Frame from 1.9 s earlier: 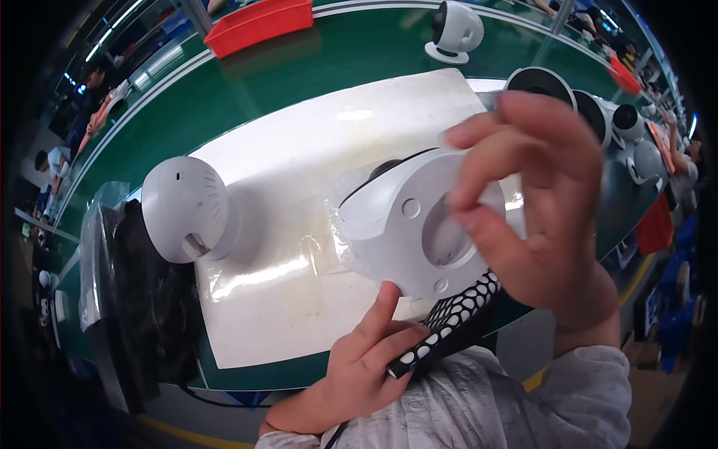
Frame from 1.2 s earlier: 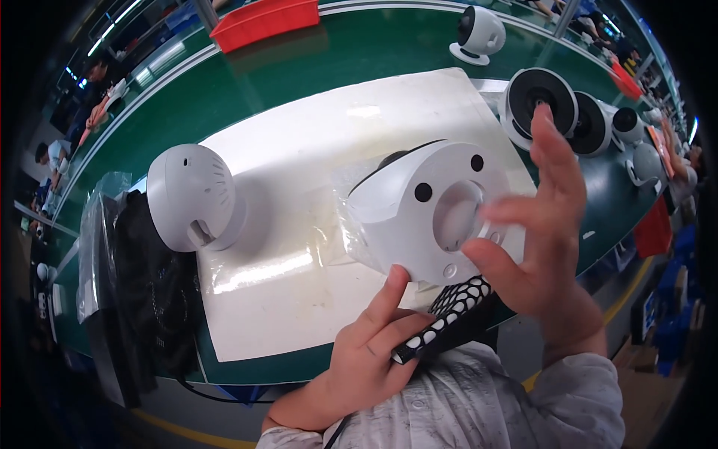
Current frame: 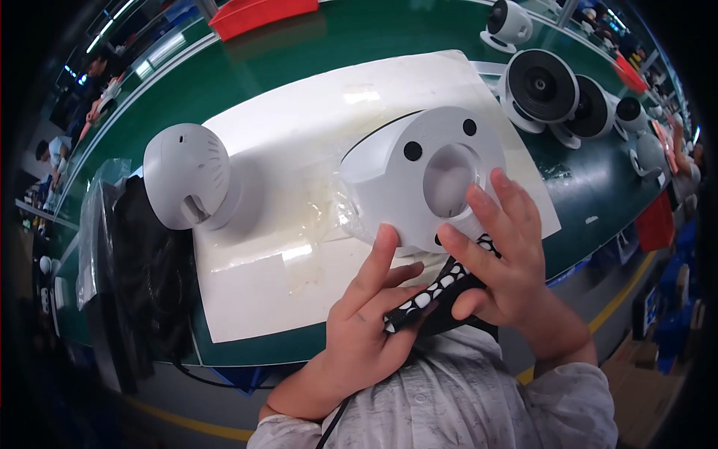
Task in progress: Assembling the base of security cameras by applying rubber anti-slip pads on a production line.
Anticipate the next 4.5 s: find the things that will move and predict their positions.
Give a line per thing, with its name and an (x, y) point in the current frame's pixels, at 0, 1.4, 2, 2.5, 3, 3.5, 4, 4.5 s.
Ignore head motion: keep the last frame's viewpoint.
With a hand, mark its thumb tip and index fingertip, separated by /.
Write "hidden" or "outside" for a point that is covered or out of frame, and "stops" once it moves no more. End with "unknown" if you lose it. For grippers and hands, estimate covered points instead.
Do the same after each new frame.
black sheet of rubber pads: (440, 294) (450, 286) (425, 296) (433, 304) (420, 304) (410, 302) (412, 301) (415, 308)
white round camera with base: (421, 180) (438, 178) (409, 78) (415, 9) stops
white round camera with base: (538, 90) (538, 90) (538, 90) (538, 90) (538, 90) (534, 81) (417, 186) (417, 187)
left hand: (424, 305)/(422, 287) (419, 304)/(411, 286) (388, 322)/(369, 308) (395, 336)/(382, 324) (381, 328)/(369, 316) (377, 317)/(360, 303) (377, 323)/(373, 300) (388, 320)/(368, 298)
right hand: (452, 315)/(439, 236) (502, 226)/(500, 207) (445, 105)/(449, 80) (382, 70)/(391, 63) (521, 143)/(526, 126) (537, 127)/(534, 111) (482, 157)/(458, 143) (454, 297)/(464, 276)

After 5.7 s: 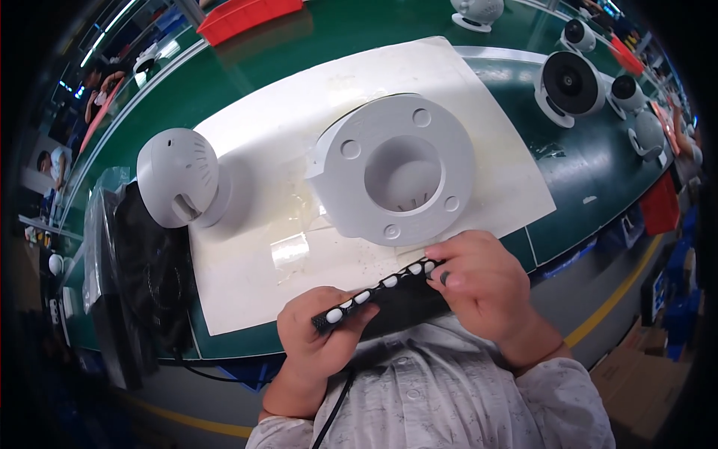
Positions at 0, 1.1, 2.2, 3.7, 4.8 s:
black sheet of rubber pads: (387, 296) (446, 272) (430, 289) (421, 282) (447, 272)
white round camera with base: (393, 171) (394, 167) (371, 166) (395, 163) (406, 159)
left hand: (372, 309)/(354, 299) (417, 297)/(408, 276) (415, 301)/(415, 281) (415, 292)/(394, 280) (414, 289)/(397, 268)
right hand: (431, 280)/(440, 271) (459, 119)/(478, 23) (439, 182)/(397, 150) (442, 276)/(438, 276) (492, 176)/(478, 142)

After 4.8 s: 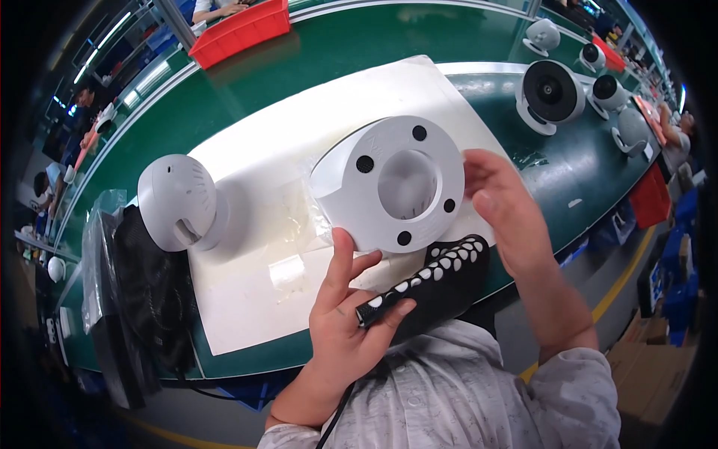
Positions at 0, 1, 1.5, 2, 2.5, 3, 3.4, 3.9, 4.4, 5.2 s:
black sheet of rubber pads: (435, 286) (378, 321) (371, 313) (376, 312) (372, 314) (375, 313) (373, 310) (358, 319) (370, 305) (421, 296)
white round camera with base: (390, 185) (392, 13) stops
white round camera with base: (550, 95) (550, 95) (550, 95) (452, 140) (368, 198) stops
left hand: (406, 305)/(389, 285) (346, 341)/(328, 330) (335, 330)/(318, 298) (351, 332)/(335, 321) (344, 334)/(332, 326) (347, 322)/(331, 319) (349, 325)/(336, 323) (357, 325)/(343, 324) (359, 322)/(348, 319) (387, 320)/(374, 311)
right hand: (473, 195)/(459, 162) (431, 119)/(432, 101) (526, 129)/(544, 119) (497, 118)/(494, 95) (454, 304)/(465, 237) (415, 304)/(424, 279) (428, 284)/(428, 278) (407, 298)/(415, 291) (391, 347)/(380, 348) (422, 185)/(391, 145)

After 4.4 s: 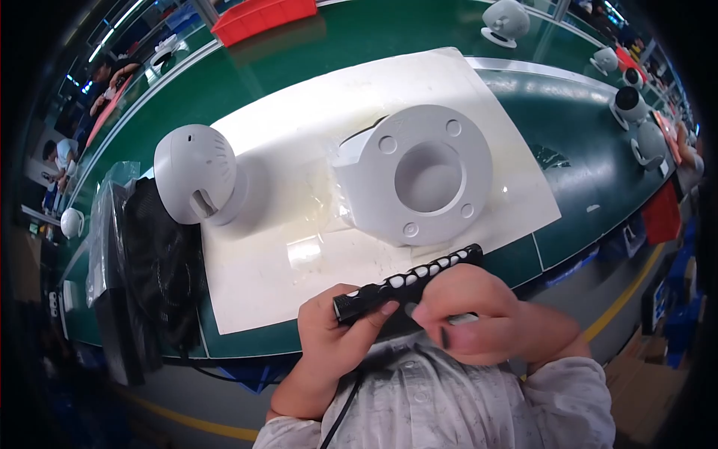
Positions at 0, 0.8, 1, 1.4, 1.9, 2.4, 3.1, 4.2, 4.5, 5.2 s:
black sheet of rubber pads: (402, 290) (456, 282) (455, 284) (449, 292) (446, 293) (445, 288) (432, 295) (459, 277) (452, 287) (375, 331)
white round camera with base: (415, 175) (417, 178) (419, 179) (403, 180) (404, 179) (415, 174) (418, 174) (426, 171) (423, 179) (266, 193)
left hand: (389, 307)/(378, 303) (417, 307)/(408, 295) (420, 307)/(413, 293) (416, 311)/(422, 292) (415, 309)/(416, 291) (421, 300)/(415, 289) (413, 301)/(417, 285) (427, 293)/(421, 278) (423, 309)/(413, 294) (351, 347)/(342, 348)
right hand: (428, 333)/(428, 331) (481, 163)/(475, 112) (483, 158)/(511, 79) (432, 153)/(416, 80) (452, 197)/(451, 174) (452, 230)/(458, 225) (453, 297)/(449, 269) (507, 217)/(510, 169) (473, 213)/(458, 190) (342, 257)/(325, 259)

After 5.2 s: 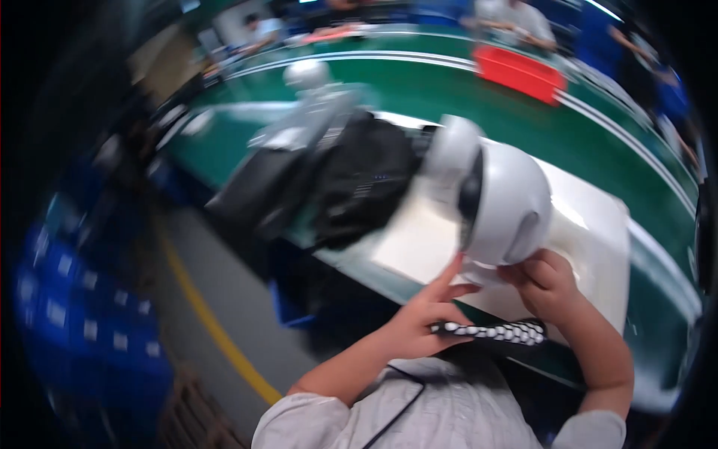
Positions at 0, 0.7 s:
black sheet of rubber pads: (494, 335) (443, 303)
white round camera with base: (504, 208) (430, 210)
left hand: (465, 336)/(466, 330) (414, 302)/(421, 281)
right hand: (510, 277)/(506, 269) (437, 273)/(428, 251)

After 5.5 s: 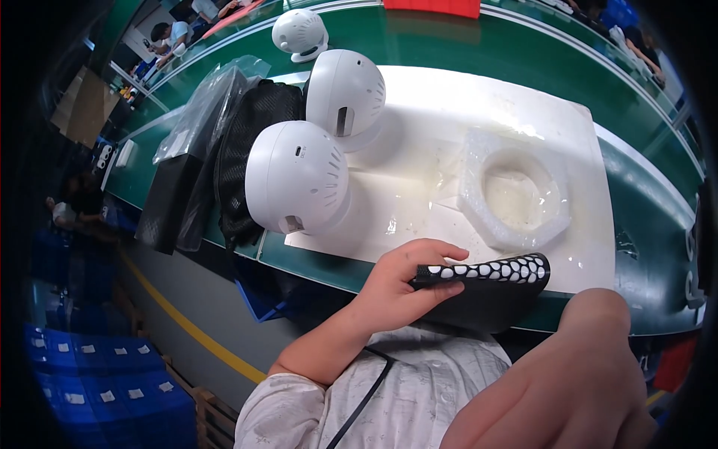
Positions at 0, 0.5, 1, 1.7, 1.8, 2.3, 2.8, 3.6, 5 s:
black sheet of rubber pads: (485, 286) (486, 287) (493, 279) (472, 274) (474, 276) (477, 278) (479, 277) (469, 288) (482, 291)
left hand: (456, 289)/(449, 269) (454, 290)/(450, 277) (458, 292)/(456, 271) (455, 269)/(451, 245) (458, 273)/(452, 237) (456, 269)/(453, 262) (451, 266)/(452, 257) (437, 294)/(435, 285) (452, 294)/(444, 291)

